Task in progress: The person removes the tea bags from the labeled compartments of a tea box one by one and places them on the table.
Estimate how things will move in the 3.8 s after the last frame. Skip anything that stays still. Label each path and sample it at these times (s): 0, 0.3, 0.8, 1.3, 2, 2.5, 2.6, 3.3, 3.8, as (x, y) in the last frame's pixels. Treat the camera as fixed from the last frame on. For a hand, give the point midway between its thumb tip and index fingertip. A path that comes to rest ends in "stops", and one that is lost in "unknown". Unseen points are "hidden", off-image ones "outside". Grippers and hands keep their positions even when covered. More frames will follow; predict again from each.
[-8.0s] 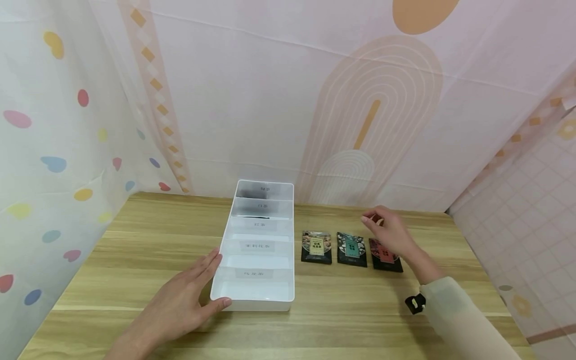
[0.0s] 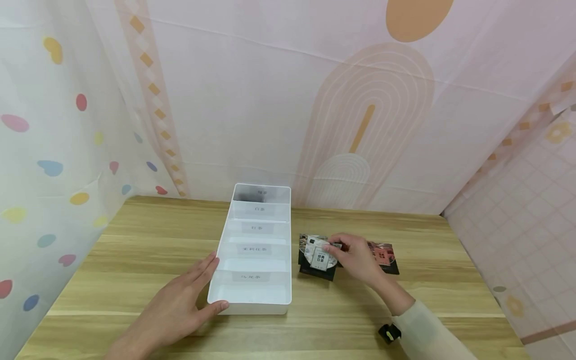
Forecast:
white and black tea bag: (319, 258) (318, 275) (318, 287) (316, 292) stops
right hand: (309, 247) (307, 262) (305, 274) (303, 275) (305, 273) (305, 261) (304, 259) (295, 242) unknown

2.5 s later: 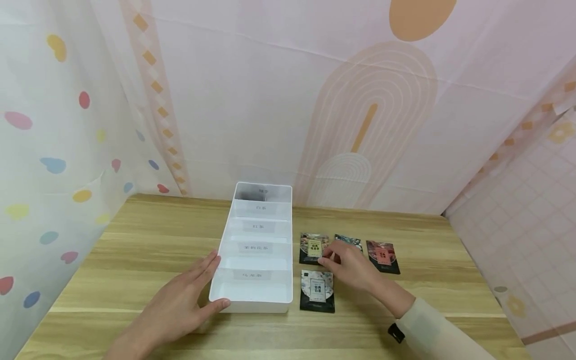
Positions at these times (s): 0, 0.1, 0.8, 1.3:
right hand: (306, 260) (305, 258) (297, 241) unknown

